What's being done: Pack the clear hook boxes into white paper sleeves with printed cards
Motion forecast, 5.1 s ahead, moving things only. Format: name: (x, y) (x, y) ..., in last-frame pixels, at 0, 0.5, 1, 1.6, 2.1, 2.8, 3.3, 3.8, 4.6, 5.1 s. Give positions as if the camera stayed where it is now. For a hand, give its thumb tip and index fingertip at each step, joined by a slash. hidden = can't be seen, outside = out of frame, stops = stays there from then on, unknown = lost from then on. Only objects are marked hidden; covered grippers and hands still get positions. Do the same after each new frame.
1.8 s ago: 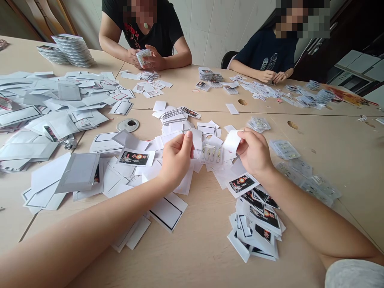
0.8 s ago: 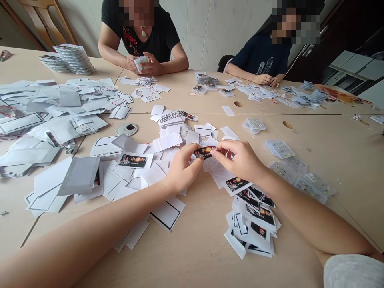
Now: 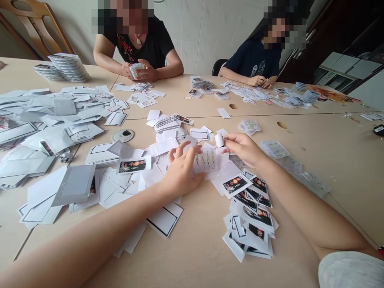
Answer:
clear plastic hook box: (205, 161) (207, 168) (211, 169) stops
black printed sticker label: (220, 141) (212, 154) (204, 161) (208, 161) (207, 155) (209, 156) (211, 157) stops
left hand: (202, 173)/(203, 153) (211, 176)/(204, 163) (202, 160)/(197, 166) (200, 166)/(197, 170) (201, 159)/(198, 161) (201, 155)/(197, 158) (204, 156)/(199, 160) (202, 159)/(197, 165) stops
right hand: (219, 141)/(217, 145) (214, 156)/(218, 164) (211, 162)/(215, 170) (214, 161)/(212, 157) (215, 158)/(215, 159) (217, 155)/(220, 161) (218, 155)/(224, 161) (217, 157)/(224, 164) stops

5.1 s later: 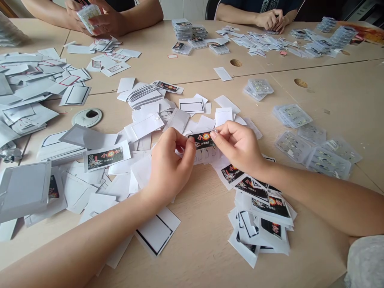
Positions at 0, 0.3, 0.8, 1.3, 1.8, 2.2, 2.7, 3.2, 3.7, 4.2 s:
clear plastic hook box: (205, 153) (205, 153) (205, 153) (205, 153) (205, 153) (205, 153) (201, 156) (205, 150) (210, 156) (214, 154)
black printed sticker label: (202, 140) (202, 139) (202, 140) (202, 139) (202, 140) (202, 138) (205, 144) (210, 138) (217, 141) (217, 143)
left hand: (192, 142)/(187, 151) (193, 142)/(187, 150) (193, 142)/(187, 150) (191, 142)/(187, 151) (191, 143)/(187, 151) (190, 138)/(185, 146) (194, 134)/(191, 148) (196, 134)/(193, 151) (202, 139)/(195, 156) (204, 143)/(197, 155)
right hand: (213, 135)/(224, 145) (213, 135)/(225, 145) (213, 135)/(225, 146) (213, 135)/(225, 146) (213, 135)/(228, 147) (215, 134)/(238, 148) (213, 142)/(239, 155) (217, 135)/(219, 121) (205, 147)/(200, 124) (212, 133)/(200, 135)

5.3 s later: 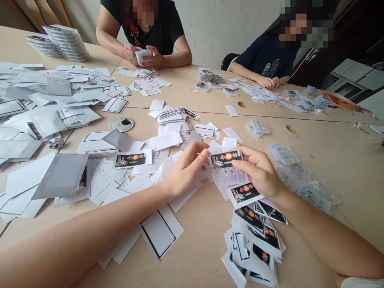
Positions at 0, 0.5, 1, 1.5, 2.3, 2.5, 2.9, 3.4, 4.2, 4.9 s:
clear plastic hook box: (228, 168) (200, 90) (200, 90) (200, 90) (200, 90) (200, 90) (200, 90) (200, 90) (200, 90) hidden
black printed sticker label: (226, 158) (202, 88) (202, 88) (202, 88) (202, 88) (202, 88) (202, 88) (202, 88) (202, 88) hidden
clear plastic hook box: (284, 154) (248, 148) (253, 143) (228, 151) (218, 159) stops
black printed sticker label: (245, 192) (245, 192) (245, 192) (245, 192) (246, 204) (242, 196) (239, 219) (231, 220) (240, 193) (240, 192)
white label backing sheet: (245, 194) (245, 194) (245, 194) (245, 194) (247, 205) (244, 197) (239, 221) (231, 221) (235, 191) (235, 189)
left hand: (208, 150)/(209, 155) (204, 153)/(202, 148) (206, 168)/(211, 157) (217, 178)/(218, 175) (230, 214)/(238, 217) (234, 234)/(216, 216) (242, 224)/(234, 212) (243, 238)/(258, 212) (230, 184)/(226, 175) (231, 183)/(228, 173)
right hand: (230, 161)/(225, 158) (238, 155)/(236, 138) (247, 151)/(253, 127) (240, 164)/(245, 134) (299, 136)/(264, 114) (305, 129)/(264, 116) (285, 130)/(250, 140) (294, 132)/(248, 139) (241, 181)/(234, 183) (242, 179)/(238, 181)

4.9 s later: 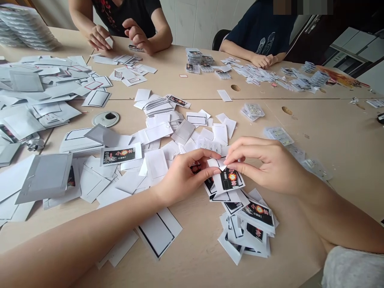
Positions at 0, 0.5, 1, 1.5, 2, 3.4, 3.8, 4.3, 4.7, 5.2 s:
black printed sticker label: (230, 178) (229, 177) (228, 178) (227, 180) (226, 180) (228, 171) (230, 174) (230, 178) (228, 178) (228, 184)
white label backing sheet: (226, 176) (224, 176) (223, 176) (221, 177) (219, 176) (220, 172) (220, 172) (218, 176) (216, 172) (217, 176)
left hand: (221, 170)/(218, 161) (218, 172)/(223, 165) (217, 171)/(223, 167) (218, 173)/(224, 169) (216, 170)/(221, 167) (225, 177)/(222, 166) (222, 180)/(227, 169) (220, 177)/(226, 170) (219, 170)/(227, 164) (217, 168)/(221, 169)
right hand: (231, 165)/(228, 168) (233, 168)/(229, 170) (234, 171)/(230, 174) (237, 177)/(231, 181) (242, 182)/(236, 189) (230, 169)/(233, 168) (234, 172)/(237, 170) (233, 183)/(239, 179) (231, 180)/(237, 183) (232, 186)/(238, 190)

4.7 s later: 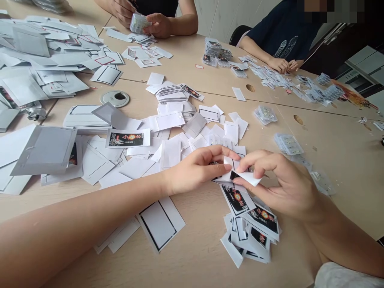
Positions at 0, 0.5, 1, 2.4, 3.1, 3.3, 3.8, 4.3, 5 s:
clear plastic hook box: (222, 144) (222, 144) (222, 144) (222, 144) (222, 144) (222, 144) (216, 146) (203, 137) (204, 153)
black printed sticker label: (245, 178) (244, 184) (245, 186) (264, 217) (248, 139) (244, 136) (241, 128) (245, 130) (243, 135)
white label backing sheet: (230, 170) (230, 174) (231, 172) (235, 169) (237, 198) (229, 194) stops
left hand: (235, 168)/(243, 163) (233, 166)/(236, 168) (233, 171)/(237, 166) (230, 165)/(234, 164) (232, 218)/(256, 199) (238, 202)/(248, 167) (205, 153)/(215, 147) (218, 147)/(215, 119) (242, 134)/(231, 139)
right hand: (245, 181)/(256, 184) (245, 186)/(257, 192) (246, 188)/(256, 195) (259, 209)/(294, 236) (248, 135)/(255, 121) (243, 133)/(243, 120) (243, 128)/(241, 122) (249, 125)/(245, 128) (247, 135)/(236, 124)

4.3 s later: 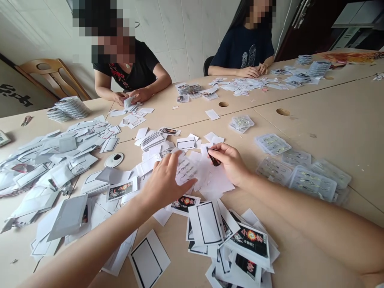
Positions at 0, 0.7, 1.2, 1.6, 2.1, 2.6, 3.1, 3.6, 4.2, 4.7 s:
clear plastic hook box: (185, 169) (194, 181) (194, 181) (189, 179) (195, 168) (192, 172) stops
black printed sticker label: (211, 155) (206, 163) (196, 162) (213, 156) (205, 164) (199, 165) (194, 168) (193, 169) (194, 164) (196, 164)
left hand: (193, 177)/(185, 154) (202, 163)/(197, 169) (189, 169)/(184, 164) (180, 189)/(187, 167) (194, 180)/(189, 159) (193, 169)/(188, 171) (188, 178)/(185, 178) (187, 173)/(182, 176) (187, 169)/(185, 171) (188, 167)/(185, 169)
right hand: (210, 151)/(212, 152) (206, 162)/(200, 154) (203, 161)/(207, 167) (213, 153)/(212, 157) (205, 163)/(205, 163) (201, 166)/(204, 170) (202, 166)/(199, 163) (201, 166)/(202, 162) (202, 164)/(206, 168) (203, 163)/(208, 166)

